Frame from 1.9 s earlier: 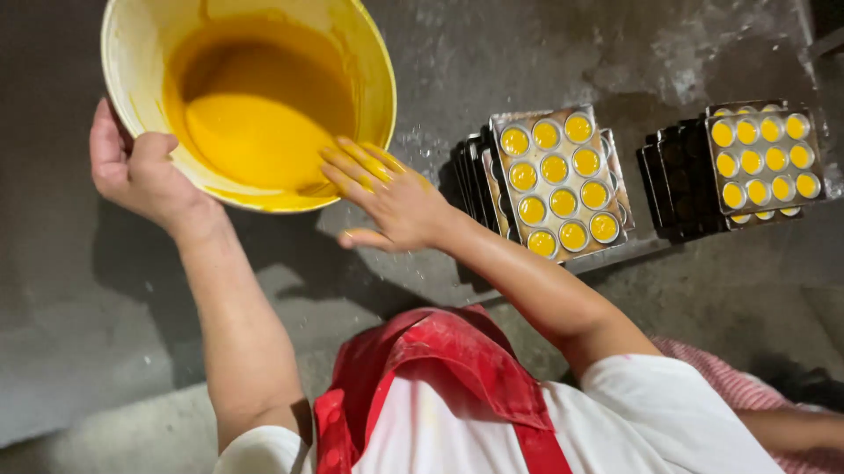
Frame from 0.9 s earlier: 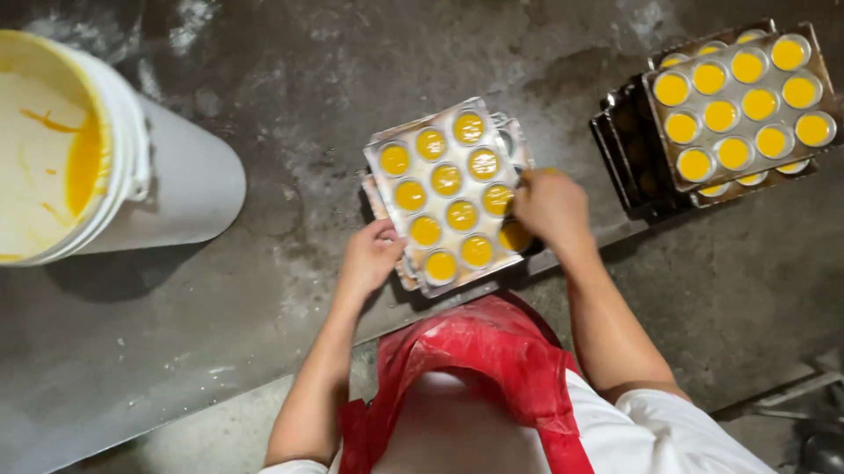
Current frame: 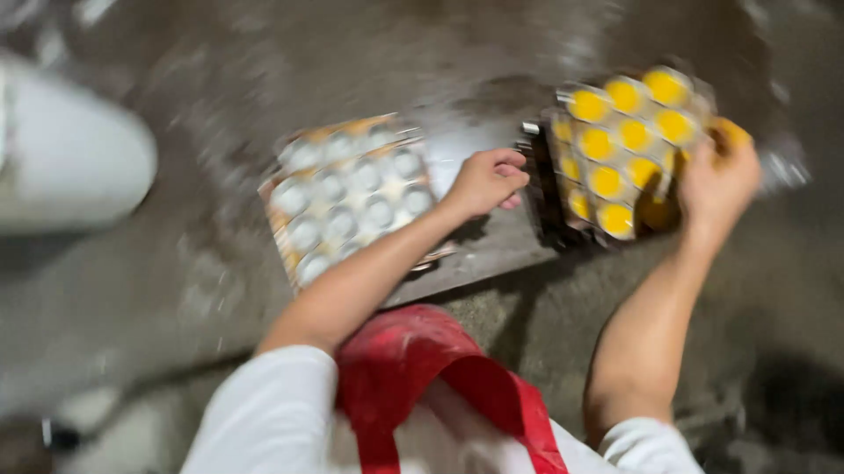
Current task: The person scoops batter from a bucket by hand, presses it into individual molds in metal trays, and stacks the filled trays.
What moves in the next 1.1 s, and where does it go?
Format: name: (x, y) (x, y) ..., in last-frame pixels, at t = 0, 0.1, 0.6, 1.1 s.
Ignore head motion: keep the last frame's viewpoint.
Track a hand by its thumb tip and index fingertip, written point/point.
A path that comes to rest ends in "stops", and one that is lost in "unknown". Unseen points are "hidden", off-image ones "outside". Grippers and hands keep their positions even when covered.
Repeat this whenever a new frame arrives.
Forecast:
white plastic bucket of yellow batter: (63, 155) (63, 155) (63, 155) outside
metal twelve-cup mold tray: (633, 151) (648, 164) stops
left hand: (522, 179)/(522, 164) (451, 179)/(454, 167) (237, 245)/(248, 233) outside
right hand: (704, 147)/(715, 126) (661, 137)/(665, 118) (138, 4)/(118, 21) outside

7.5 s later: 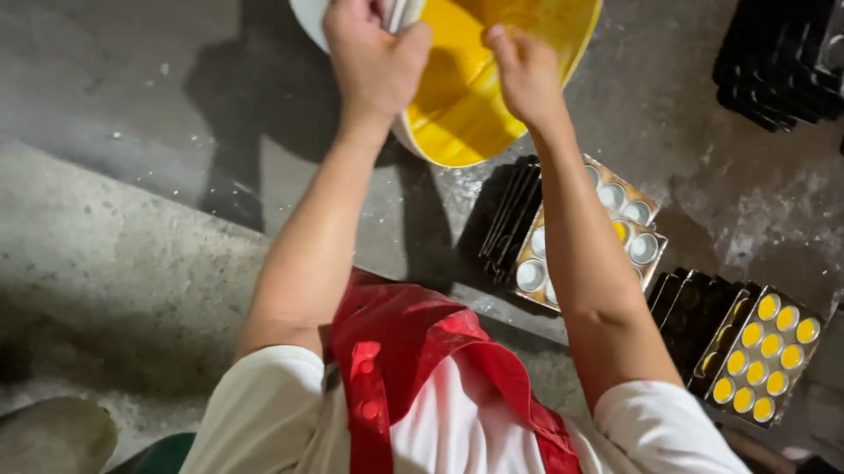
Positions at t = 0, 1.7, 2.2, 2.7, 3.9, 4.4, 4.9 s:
white plastic bucket of yellow batter: (455, 63) (473, 67) (474, 75) (474, 83) hidden (476, 56) hidden
left hand: (413, 21)/(387, 21) (445, 44)/(422, 43) unknown
right hand: (493, 32)/(487, 47) (479, 81)/(481, 99) (674, 186)/(674, 190) (739, 183)/(704, 191) (730, 195)/(695, 207) (466, 117)/(463, 126) (735, 234)/(759, 241)

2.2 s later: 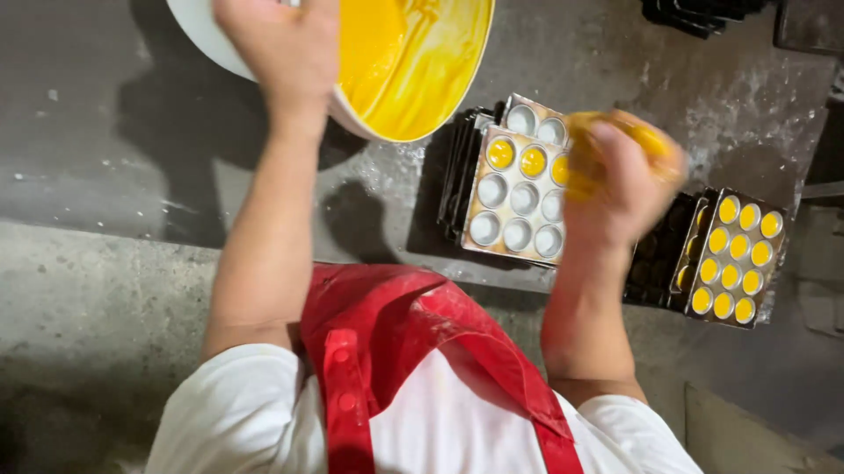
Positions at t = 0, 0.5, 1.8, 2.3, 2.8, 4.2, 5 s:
white plastic bucket of yellow batter: (374, 44) (378, 52) hidden (369, 22) hidden (319, 44) (386, 28)
right hand: (605, 128)/(605, 133) (674, 112)/(642, 126) (668, 126)/(635, 145) (390, 89)/(393, 99) (678, 166)/(702, 170) (687, 163)/(700, 171) (411, 31)/(412, 44)

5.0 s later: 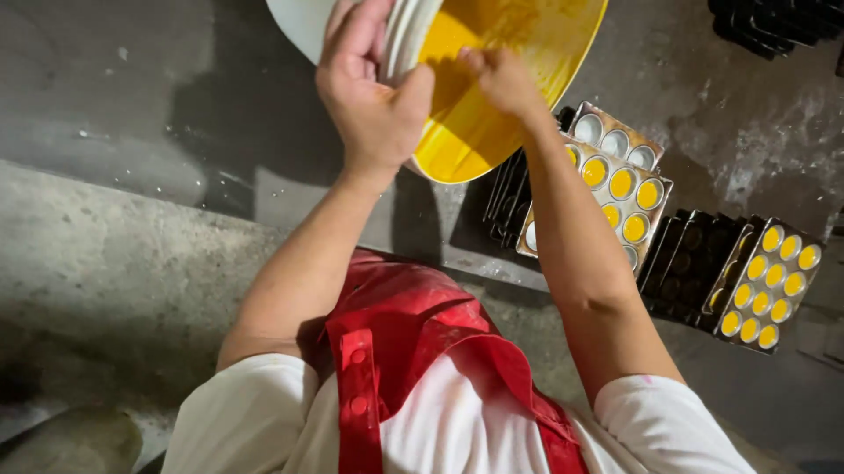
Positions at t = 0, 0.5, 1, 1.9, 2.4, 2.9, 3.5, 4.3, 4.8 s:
white plastic bucket of yellow batter: (448, 68) (443, 73) (438, 78) (432, 83) (429, 87) (451, 73) (345, 39) (460, 66) (311, 43)
right hand: (459, 56)/(458, 66) (614, 203)/(615, 205) (739, 179)/(675, 192) (669, 226)/(665, 230) (715, 152)/(681, 176) (455, 125)/(438, 133) (670, 233)/(667, 245) (447, 114)/(436, 135) (767, 286)/(806, 295)

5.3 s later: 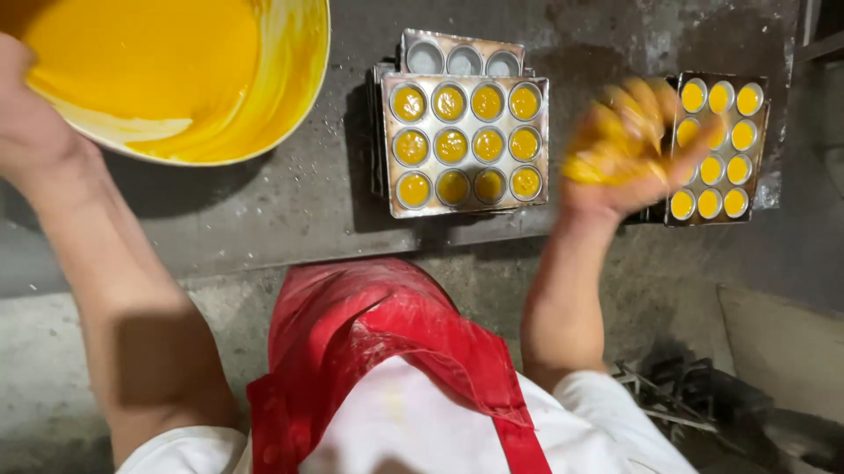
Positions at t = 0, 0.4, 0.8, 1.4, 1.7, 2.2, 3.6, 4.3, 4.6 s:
white plastic bucket of yellow batter: (165, 72) (125, 5) outside (126, 7) (126, 7) (126, 7) outside (265, 20) (342, 79)
metal twelve-cup mold tray: (468, 145) (468, 145) (468, 145) (468, 145) (562, 202) (770, 213) (761, 162) stops
left hand: (60, 55)/(43, 66) (15, 55)/outside (127, 30)/outside (419, 207)/(413, 181) (469, 200)/(464, 178) (662, 201)/(656, 188) outside (489, 83)/(488, 53) (460, 128)/(477, 90)
right hand: (670, 125)/(634, 130) (239, 190)/(227, 94) (519, 232)/(530, 196) (590, 217)/(591, 208) (598, 223)/(592, 213) (755, 215)/(754, 206) (406, 208)/(398, 135) (469, 228)/(443, 204) (505, 299)/(520, 260)

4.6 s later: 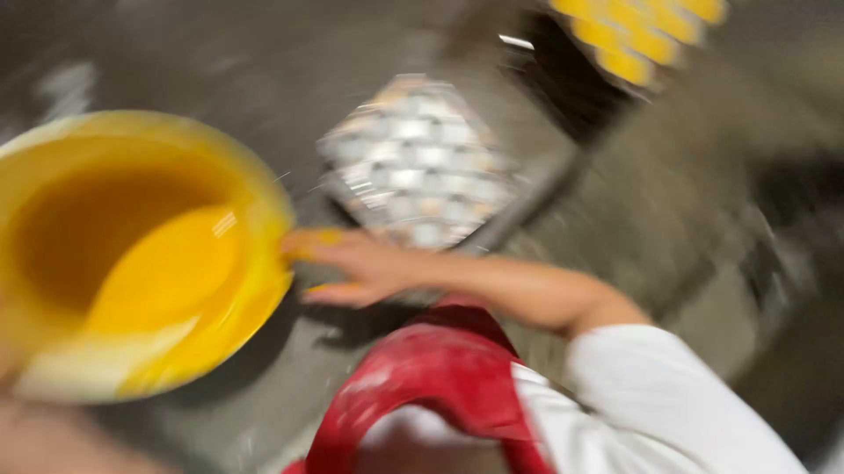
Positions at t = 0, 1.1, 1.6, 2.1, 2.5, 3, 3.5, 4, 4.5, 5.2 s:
white plastic bucket of yellow batter: (139, 257) (158, 225) (153, 254) (152, 230) (131, 222) (152, 270) (140, 239) (123, 232) (140, 265) (122, 225)
left hand: (70, 266)/(50, 231) outside outside outside outside outside outside outside outside outside
right hand: (316, 297)/(283, 263) (139, 313)/(154, 319) (19, 102)/(34, 102) (7, 167)/(25, 176) (141, 282)/(174, 274) (63, 63)/(54, 60) outside/(20, 174) (104, 273)/(130, 274) (100, 1)/(113, 2) (105, 260)/(133, 248)

